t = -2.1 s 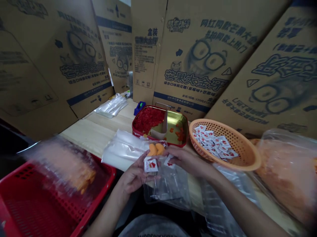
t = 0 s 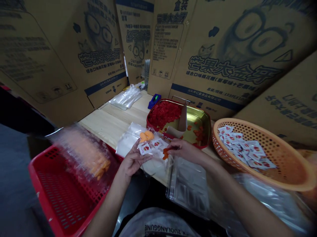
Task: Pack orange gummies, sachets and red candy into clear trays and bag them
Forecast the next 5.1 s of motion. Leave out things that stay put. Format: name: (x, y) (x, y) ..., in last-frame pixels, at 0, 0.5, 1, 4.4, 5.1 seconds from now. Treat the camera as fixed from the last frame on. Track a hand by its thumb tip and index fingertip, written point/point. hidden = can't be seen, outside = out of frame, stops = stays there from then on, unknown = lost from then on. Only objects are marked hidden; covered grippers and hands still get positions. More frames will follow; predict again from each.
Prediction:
clear plastic compartment tray: (153, 151) (150, 151) (149, 151) (168, 164) (152, 152)
white and red sachet: (157, 144) (154, 144) (153, 144) (174, 157) (156, 145)
small orange-red candy pieces: (165, 154) (163, 154) (161, 154) (182, 173) (164, 157)
left hand: (143, 158)/(141, 138) (141, 158)/(138, 137) (140, 158)/(137, 137) (158, 176)/(152, 145) (141, 159)/(137, 136)
right hand: (167, 152)/(166, 153) (164, 151)/(162, 154) (163, 150)/(163, 153) outside/(301, 180) (193, 127)/(191, 129)

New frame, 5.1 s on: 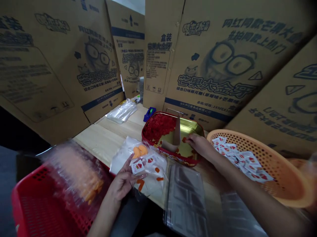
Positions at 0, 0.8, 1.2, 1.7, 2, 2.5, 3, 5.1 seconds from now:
clear plastic compartment tray: (146, 169) (144, 161) (146, 167) (148, 174) (147, 173) (153, 186) (155, 195) (190, 179)
clear plastic tray lid: (187, 199) (187, 199) (187, 199) (182, 200) (183, 201) (161, 193) (156, 195) (191, 178)
clear plastic bag: (131, 162) (131, 162) (131, 162) (131, 162) (131, 162) (131, 162) (131, 162) (146, 188)
white and red sachet: (150, 161) (147, 153) (149, 160) (153, 168) (152, 168) (157, 177) (162, 188) (202, 182)
small orange-red candy pieces: (158, 174) (154, 164) (158, 171) (161, 183) (160, 183) (164, 197) (169, 214) (193, 206)
small red candy pieces: hidden hidden (149, 174) (151, 185) (150, 185) (157, 204) (157, 215) (180, 196)
left hand: (135, 178)/(132, 151) (133, 168)/(132, 148) (135, 174)/(135, 153) (136, 184)/(136, 159) (135, 184)/(136, 159) (140, 178)/(145, 166) (144, 189)/(146, 168) (148, 180)/(142, 180)
right hand: (186, 140)/(185, 143) (154, 141)/(153, 142) (158, 166)/(157, 165) (182, 169)/(181, 163) (190, 168)/(186, 165) (151, 155)/(150, 158) (154, 159)/(155, 153) (209, 170)/(208, 165)

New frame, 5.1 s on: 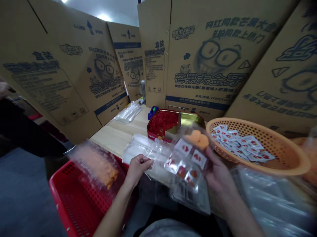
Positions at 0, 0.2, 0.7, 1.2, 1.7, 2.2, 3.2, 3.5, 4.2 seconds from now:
clear plastic compartment tray: (190, 158) (200, 135) (200, 125) (188, 137) (176, 152) (161, 168) (92, 169) (95, 169) hidden
clear plastic tray lid: (190, 157) (200, 133) (201, 123) (189, 135) (176, 151) (161, 167) (92, 167) (95, 167) hidden
clear plastic bag: (154, 170) (157, 176) (162, 177) (165, 178) (163, 191) (155, 194) (92, 169) (94, 169) hidden
white and red sachet: (199, 158) (208, 140) (207, 131) (197, 142) (184, 149) (168, 168) hidden hidden hidden
small orange-red candy pieces: (193, 177) (196, 154) (194, 143) (186, 158) (183, 172) (169, 189) hidden hidden hidden
small red candy pieces: (182, 171) (187, 144) (183, 135) (176, 152) (172, 168) (159, 188) hidden hidden hidden
left hand: (154, 161)/(150, 162) (158, 164)/(153, 165) (163, 170)/(157, 172) (160, 165)/(157, 168) (159, 167)/(159, 163) (149, 162)/(149, 161) (92, 185)/(93, 185) (110, 186)/(110, 186) (170, 197)/(174, 185)
right hand: (203, 148)/(203, 144) (220, 133)/(219, 127) (222, 124)/(221, 122) (211, 133)/(210, 131) (191, 138)/(191, 136) (174, 150)/(176, 133) (185, 168)/(181, 160) (240, 165)/(237, 157) (270, 184)/(270, 176)

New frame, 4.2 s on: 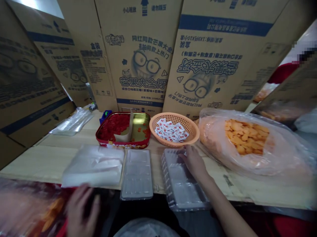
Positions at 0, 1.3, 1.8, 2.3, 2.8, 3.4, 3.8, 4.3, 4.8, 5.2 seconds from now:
clear plastic compartment tray: (182, 178) (195, 165) (189, 166) (189, 167) (193, 171) (194, 172) (191, 169) (186, 168) stops
orange crescent gummy: hidden hidden hidden hidden (229, 129) (195, 146) (185, 144) (178, 142) stops
orange crescent gummy: hidden hidden hidden hidden hidden hidden hidden hidden (247, 127) (218, 128)
left hand: (113, 199)/(111, 186) (183, 170)/(175, 153) (185, 161)/(172, 153) (186, 157)/(175, 150) (192, 158)/(183, 151) (197, 165)/(189, 153) (188, 160)/(181, 151) (180, 157)/(176, 150) stops
right hand: (182, 154)/(182, 148) (197, 141)/(193, 140) unknown

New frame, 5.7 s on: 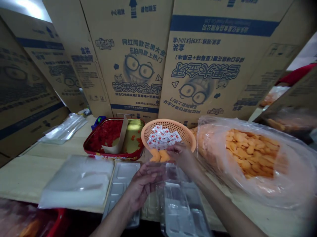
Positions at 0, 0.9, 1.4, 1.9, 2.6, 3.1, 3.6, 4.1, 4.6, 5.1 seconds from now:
clear plastic compartment tray: (162, 184) (137, 173) (135, 173) (125, 180) (108, 184) (78, 183) (69, 179) (73, 169) (75, 166) (71, 167)
orange crescent gummy: (155, 155) (130, 149) (128, 149) (119, 153) (103, 159) (70, 165) (58, 166) (60, 158) (61, 157) (57, 158)
orange crescent gummy: (164, 155) (139, 149) (136, 148) (127, 151) (112, 157) (82, 161) (71, 160) (71, 153) (72, 152) (67, 153)
white and red sachet: hidden hidden (144, 138) (118, 170) (101, 178) (69, 184) (59, 181) (63, 170) (65, 168) (60, 169)
white and red sachet: hidden hidden hidden hidden (110, 175) (86, 173) (76, 169) (77, 160) (79, 158) (75, 158)
small orange-red candy pieces: hidden hidden hidden hidden hidden hidden hidden hidden (87, 161) (83, 168)
left hand: (157, 175)/(155, 164) (131, 171)/(131, 156) (129, 173)/(130, 155) (121, 184)/(124, 166) (99, 195)/(105, 168) (63, 199)/(72, 172) (56, 189)/(61, 171) (63, 178)/(65, 163) (65, 175)/(66, 160) (61, 176)/(62, 162)

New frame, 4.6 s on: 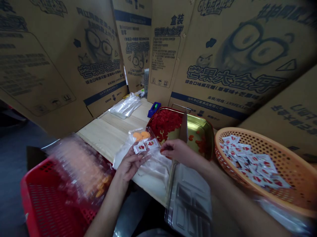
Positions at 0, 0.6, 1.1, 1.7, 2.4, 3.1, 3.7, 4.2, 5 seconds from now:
clear plastic compartment tray: (148, 151) (143, 149) (144, 150) (145, 151) (144, 150) (139, 149) (138, 151) (139, 159) (139, 167)
orange crescent gummy: (137, 136) (134, 136) (133, 136) (136, 137) (132, 136) (129, 136) (128, 137) (129, 143) (130, 151)
orange crescent gummy: (146, 135) (141, 134) (141, 134) (144, 136) (141, 134) (137, 134) (136, 136) (138, 141) (140, 150)
white and red sachet: (140, 148) (136, 147) (136, 147) (140, 147) (136, 147) (132, 147) (131, 148) (132, 155) (132, 165)
white and red sachet: (151, 144) (147, 142) (147, 143) (147, 143) (146, 142) (143, 142) (141, 143) (143, 150) (145, 160)
small orange-red candy pieces: (162, 152) (154, 156) (154, 156) (154, 156) (154, 155) (150, 154) (149, 156) (152, 165) (152, 176)
small orange-red candy pieces: hidden hidden hidden (141, 162) (139, 161) (135, 160) (134, 161) (134, 171) (134, 182)
small red candy pieces: hidden hidden hidden hidden hidden hidden (154, 144) (144, 168) (144, 179)
left hand: (143, 157)/(139, 139) (138, 155)/(135, 141) (138, 154)/(135, 141) (141, 153)/(139, 142) (136, 153)/(134, 141) (133, 151)/(130, 140) (133, 154)/(130, 142) (133, 162)/(132, 148) (133, 172)/(132, 156)

